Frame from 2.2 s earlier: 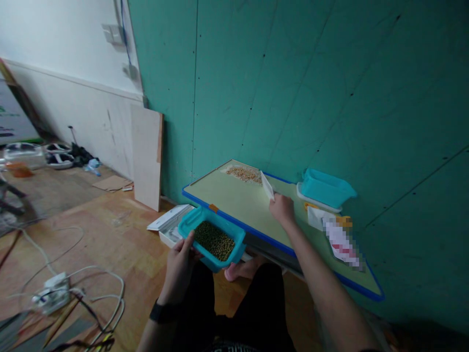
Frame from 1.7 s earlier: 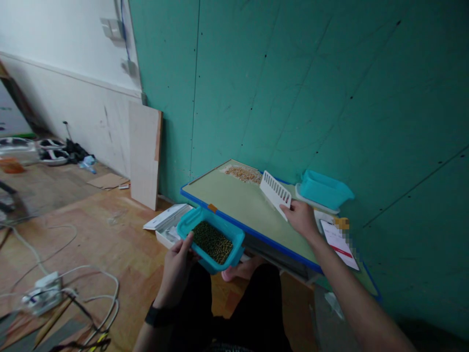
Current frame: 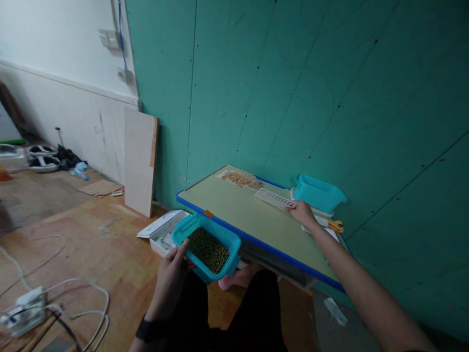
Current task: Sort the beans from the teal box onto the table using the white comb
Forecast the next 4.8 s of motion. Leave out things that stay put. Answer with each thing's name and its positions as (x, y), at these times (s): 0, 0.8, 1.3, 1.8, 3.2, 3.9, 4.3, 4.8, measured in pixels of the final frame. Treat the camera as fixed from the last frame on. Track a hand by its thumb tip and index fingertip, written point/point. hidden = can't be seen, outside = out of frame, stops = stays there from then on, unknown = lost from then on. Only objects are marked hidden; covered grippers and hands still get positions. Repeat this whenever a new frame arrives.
teal box of green beans: (207, 247) (206, 247) (198, 241) (191, 233) (196, 237) stops
white slotted comb: (275, 199) (261, 192) (258, 187) (255, 185) (248, 181) (247, 181) (243, 178) (240, 177)
left hand: (191, 242)/(189, 254) (190, 240)/(188, 256) (188, 239)/(187, 254) (180, 226)/(179, 242) (182, 228)/(181, 244) (182, 228)/(180, 245) stops
right hand: (287, 208)/(286, 206) (258, 203)/(257, 196) (254, 197)/(254, 190) (255, 195)/(254, 190) (251, 182)/(251, 180) (250, 179)/(249, 178) (246, 176)/(246, 176) (241, 176)/(242, 175)

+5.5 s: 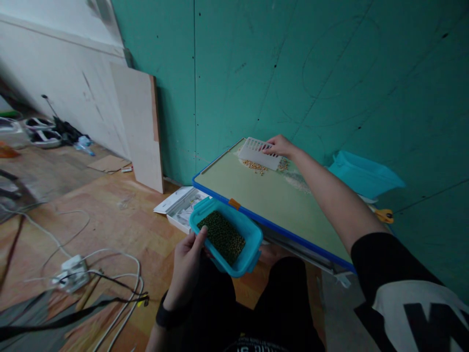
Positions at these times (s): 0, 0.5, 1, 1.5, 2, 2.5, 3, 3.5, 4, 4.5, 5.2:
teal box of green beans: (226, 237) (226, 236) (226, 236) (228, 235) (238, 242) (244, 251) (249, 252) (248, 251) (247, 252) (245, 253) (242, 253)
white slotted comb: (260, 154) (256, 153) (256, 155) (254, 160) (254, 168) (254, 174) (282, 177) (278, 182) (287, 185) (258, 163) (253, 172)
left hand: (210, 228)/(208, 247) (210, 228)/(208, 247) (210, 227)/(209, 246) (212, 228)/(211, 242) (218, 234)/(218, 247) (222, 243)/(222, 255) (232, 246)/(228, 260) (230, 245)/(228, 256) (228, 246)/(227, 255) (224, 246)/(224, 257) (218, 245)/(221, 256)
right hand: (261, 153)/(261, 151) (257, 153)/(258, 152) (258, 157)/(258, 155) (257, 163)/(256, 164) (259, 172)/(258, 174) (263, 176)/(259, 175) (285, 174)/(283, 174) (280, 180)/(277, 174) (296, 187)/(295, 182) (265, 164)/(266, 163) (262, 173)/(262, 170)

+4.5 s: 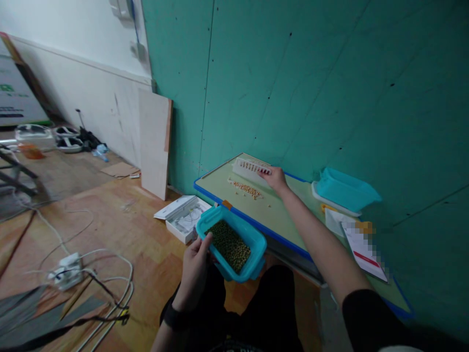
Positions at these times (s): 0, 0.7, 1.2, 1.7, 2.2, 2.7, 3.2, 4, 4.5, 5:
teal box of green beans: (232, 243) (229, 244) (229, 245) (232, 241) (233, 239) (233, 237) (229, 235) (229, 232) (218, 229) (209, 224)
white slotted comb: (251, 172) (246, 179) (268, 178) (310, 218) (291, 211) (281, 203) (276, 202) (257, 208) (262, 193) (245, 192)
left hand: (213, 235)/(213, 247) (209, 234)/(211, 246) (210, 237)/(211, 241) (222, 237)/(218, 239) (224, 232)/(216, 242) (223, 230)/(217, 239) (221, 228)/(212, 240) (220, 223)/(213, 235) (207, 219)/(199, 229) (197, 212)/(191, 218)
right hand: (257, 174)/(258, 173) (252, 180)/(254, 178) (276, 178)/(278, 177) (321, 218)/(321, 221) (300, 212)/(298, 220) (288, 203)/(288, 213) (285, 203)/(285, 212) (268, 214)/(266, 216) (270, 198)/(269, 199) (253, 196)/(252, 196)

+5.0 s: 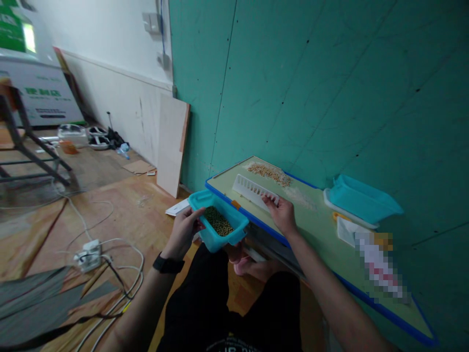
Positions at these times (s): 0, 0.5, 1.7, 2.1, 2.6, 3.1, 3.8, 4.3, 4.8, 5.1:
teal box of green beans: (218, 221) (222, 223) (232, 229) (232, 228) (232, 228) (229, 225) (228, 225) (232, 231) (238, 234) (239, 235)
white slotted comb: (254, 193) (248, 192) (250, 179) (249, 179) (246, 181) (243, 184) (271, 183) (287, 190) (287, 193) (289, 195)
left hand: (208, 208)/(201, 214) (212, 211)/(205, 218) (227, 226)/(220, 231) (226, 226)/(219, 232) (225, 226)/(218, 230) (220, 217)/(214, 224) (219, 219)/(211, 231) (225, 227)/(220, 229) (231, 236)/(227, 248) (232, 231)/(227, 247)
right hand: (262, 197)/(261, 198) (258, 193)/(256, 195) (255, 178)/(256, 185) (254, 179)/(255, 186) (253, 180)/(254, 188) (250, 185)/(253, 195) (279, 188)/(278, 188) (294, 188)/(295, 189) (296, 193)/(296, 194) (298, 192)/(298, 193)

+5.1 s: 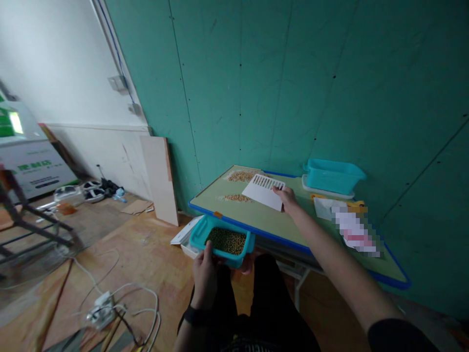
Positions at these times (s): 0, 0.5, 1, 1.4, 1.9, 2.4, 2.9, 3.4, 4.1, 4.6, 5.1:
teal box of green beans: (222, 242) (234, 244) (232, 246) (232, 246) (232, 246) (232, 246) (232, 246) (230, 244) (230, 244) (223, 241) (222, 241)
white slotted comb: (265, 192) (265, 190) (262, 192) (260, 194) (257, 194) (255, 196) (253, 199) (248, 204) (246, 204) (250, 197) (245, 200)
left hand: (213, 240)/(214, 256) (222, 236)/(221, 252) (219, 239)/(218, 255) (219, 239)/(217, 257) (219, 240)/(218, 257) (218, 240)/(217, 257) (219, 240)/(218, 256) (218, 234)/(215, 248) (217, 234)/(214, 248) (210, 232)/(207, 247) (209, 233)/(207, 247)
right hand: (271, 187)/(273, 188) (272, 186)/(275, 188) (269, 188)/(273, 189) (266, 189)/(270, 189) (263, 190)/(266, 189) (261, 192)/(264, 191) (260, 195)/(260, 194) (255, 203)/(254, 199) (252, 206)/(251, 200) (254, 194)/(257, 193) (250, 197)/(252, 195)

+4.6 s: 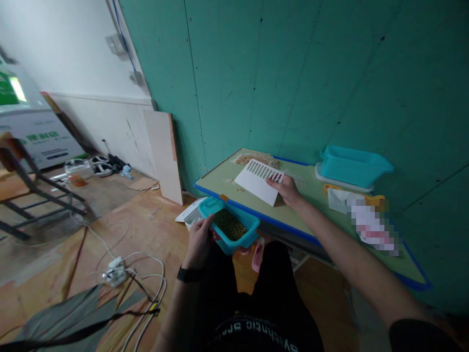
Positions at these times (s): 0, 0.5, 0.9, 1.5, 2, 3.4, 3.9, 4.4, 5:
white slotted comb: (259, 182) (254, 185) (250, 188) (269, 175) (273, 176) (268, 181) (266, 182) (265, 185) (263, 186)
left hand: (216, 215)/(212, 229) (215, 216)/(213, 229) (213, 214)/(210, 227) (218, 217)/(215, 230) (218, 220)/(218, 233) (221, 222)/(218, 236) stops
right hand: (265, 179)/(267, 178) (260, 183)/(262, 181) (257, 186)/(258, 184) (277, 170)/(279, 171) (280, 172)/(284, 173) (275, 175)/(279, 176) (274, 177)/(276, 177) (272, 179)/(274, 179) (271, 180)/(271, 181)

